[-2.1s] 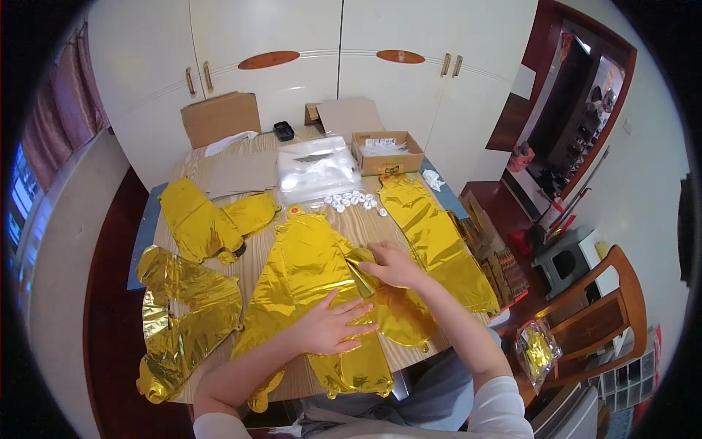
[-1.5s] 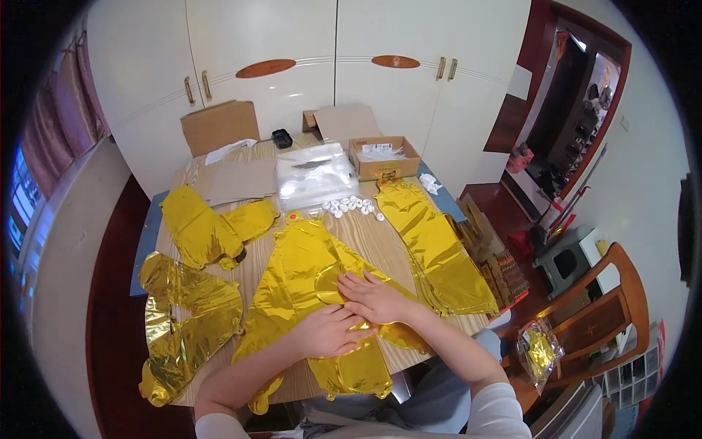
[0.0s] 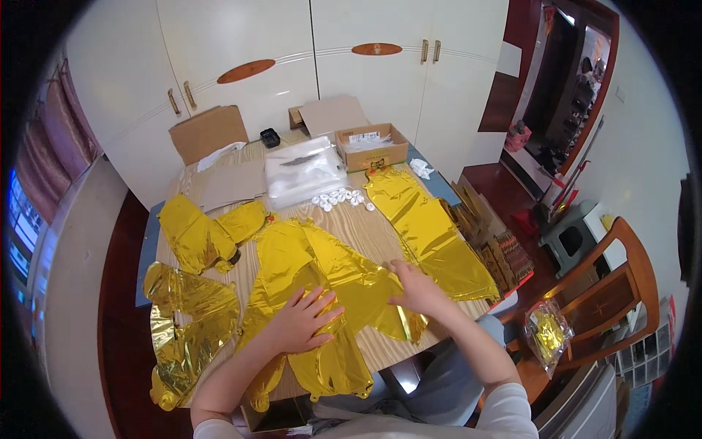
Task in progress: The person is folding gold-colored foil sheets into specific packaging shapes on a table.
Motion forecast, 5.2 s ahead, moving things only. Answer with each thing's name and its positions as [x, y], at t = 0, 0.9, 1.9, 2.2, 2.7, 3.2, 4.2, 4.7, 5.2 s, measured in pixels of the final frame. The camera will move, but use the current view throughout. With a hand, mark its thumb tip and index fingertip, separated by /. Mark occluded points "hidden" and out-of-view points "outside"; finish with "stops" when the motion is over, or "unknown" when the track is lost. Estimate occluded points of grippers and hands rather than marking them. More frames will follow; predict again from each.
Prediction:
gold foil balloon sheet: [311, 290] [308, 301] [308, 304] [308, 305] [312, 310] [302, 292] [309, 303] stops
left hand: [331, 337]/[340, 309] [318, 295]/[315, 288] [305, 264]/[301, 266] [306, 268]/[300, 269] [326, 279]/[321, 267] [345, 321]/[345, 297] [330, 280]/[315, 233] [323, 274]/[322, 253] [319, 255]/[319, 241]
right hand: [391, 300]/[392, 264] [343, 351]/[327, 331] [361, 319]/[343, 305] [368, 324]/[347, 314] [372, 330]/[353, 321] [371, 331]/[353, 322] [375, 334]/[358, 325] stops

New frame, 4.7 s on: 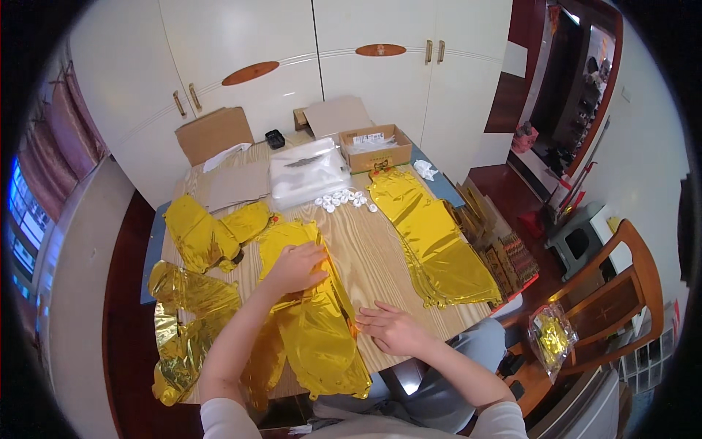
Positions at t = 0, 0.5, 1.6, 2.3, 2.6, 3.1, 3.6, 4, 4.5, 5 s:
gold foil balloon sheet: [309, 303] [309, 302] [311, 303] [310, 303] [311, 302] [310, 302] [314, 323] [312, 304] stops
left hand: [325, 274]/[324, 254] [322, 256]/[322, 242] [324, 247]/[314, 248] [324, 245]/[316, 244] [323, 243]/[316, 240] [325, 244]/[321, 244] [337, 284]/[334, 280] [324, 254]/[321, 247] [334, 283]/[317, 229] [338, 285]/[317, 232]
right hand: [374, 335]/[361, 326] [373, 335]/[362, 325] [366, 335]/[364, 329] [364, 336]/[359, 328] [364, 336]/[361, 330] [368, 340]/[361, 331] [366, 342]/[355, 327] [368, 341]/[356, 327] [373, 338]/[364, 327] [377, 317]/[353, 309]

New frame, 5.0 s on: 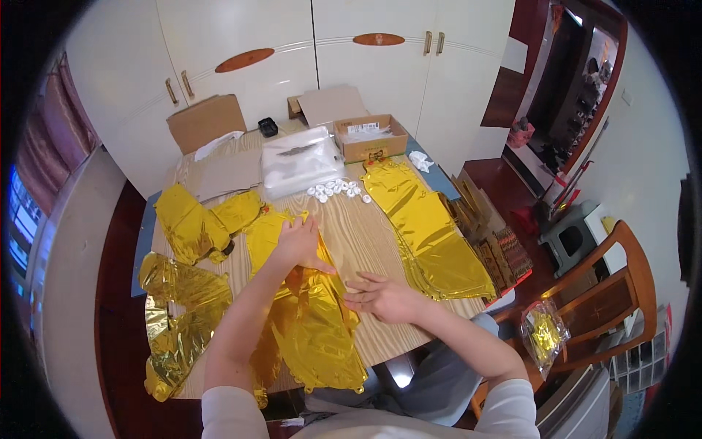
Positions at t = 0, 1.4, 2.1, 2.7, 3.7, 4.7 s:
gold foil balloon sheet: [303, 296] [310, 295] [320, 289] [321, 287] [311, 290] [323, 282]
left hand: [331, 277]/[311, 221] [288, 339]/[269, 302] [301, 327]/[288, 288] [300, 322]/[290, 290] [264, 394]/[276, 398] [367, 371]/[367, 354]
right hand: [371, 310]/[347, 302] [343, 284]/[345, 257] [342, 295]/[345, 260] [339, 303]/[335, 269] [342, 322]/[333, 270] [361, 308]/[333, 308]

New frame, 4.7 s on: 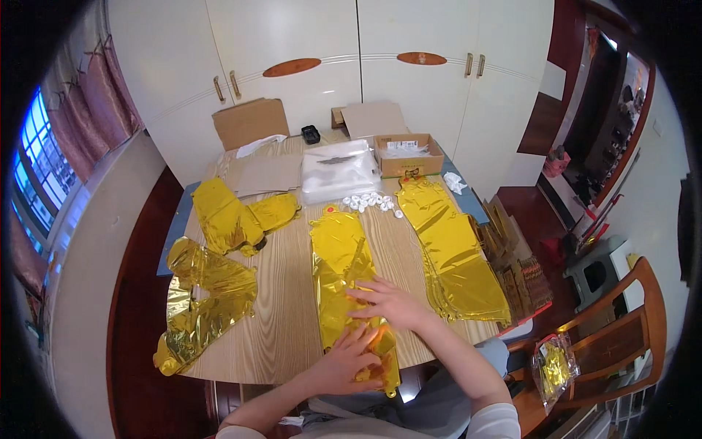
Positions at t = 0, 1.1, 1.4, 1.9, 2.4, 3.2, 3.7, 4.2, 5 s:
left hand: [374, 378]/[376, 362] [334, 301]/[321, 260] [330, 297]/[316, 253] [338, 339]/[338, 292] [336, 342]/[338, 293] [334, 346]/[334, 291] [349, 329]/[335, 280] [333, 288]/[319, 246] [326, 292]/[314, 261]
right hand: [379, 318]/[351, 313] [373, 318]/[362, 314] [380, 318]/[362, 314] [380, 319]/[359, 316] [381, 320]/[357, 317] [379, 323]/[356, 320] [380, 324]/[356, 321] [383, 329]/[354, 320] [384, 334]/[356, 323]

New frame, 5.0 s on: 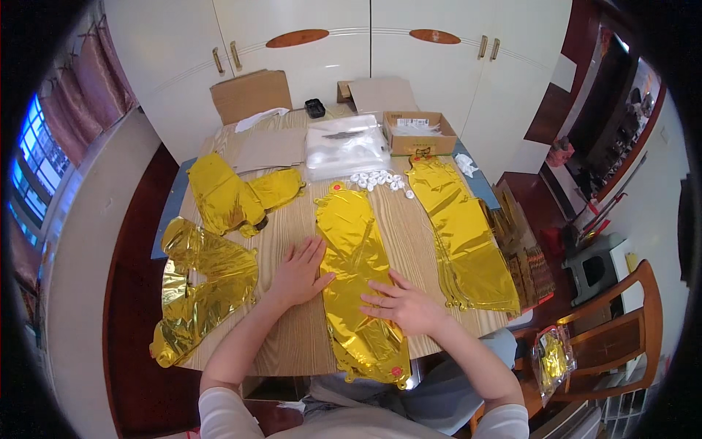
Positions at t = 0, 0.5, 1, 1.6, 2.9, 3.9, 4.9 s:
gold foil balloon sheet: [355, 277] [355, 276] [357, 276] [359, 276] [356, 282] [361, 314] [361, 314]
gray cardboard backing card: [271, 148] [271, 148] [271, 148] [271, 148] [271, 148] [263, 149] [330, 238]
left hand: [331, 276]/[319, 241] [331, 274]/[316, 226] [328, 291]/[316, 226] unknown
right hand: [392, 321]/[363, 309] [394, 334]/[363, 312] [391, 361]/[375, 329] [349, 342]/[328, 331] [356, 381]/[333, 360] [395, 325]/[394, 296] [378, 238]/[373, 229]

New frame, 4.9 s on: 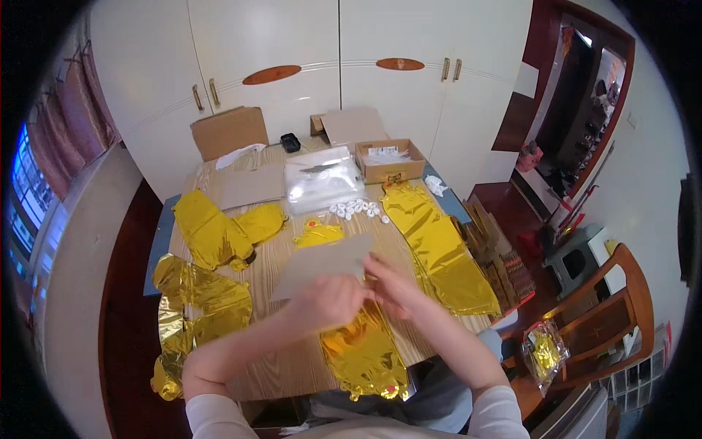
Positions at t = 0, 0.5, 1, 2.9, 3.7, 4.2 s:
gold foil balloon sheet: [351, 331] [351, 331] [351, 331] [360, 372] stops
gray cardboard backing card: [324, 264] [342, 285] [340, 292] [348, 325] stops
left hand: [340, 289]/[347, 282] [318, 319]/[325, 301] [321, 324]/[333, 311] [325, 365]/[343, 354] [321, 389]/[332, 366] [325, 388]/[332, 367]
right hand: [364, 262]/[358, 254] [375, 280]/[375, 262] [380, 312]/[365, 303] [399, 371]/[381, 347] [399, 370]/[384, 342] [396, 367]/[386, 343]

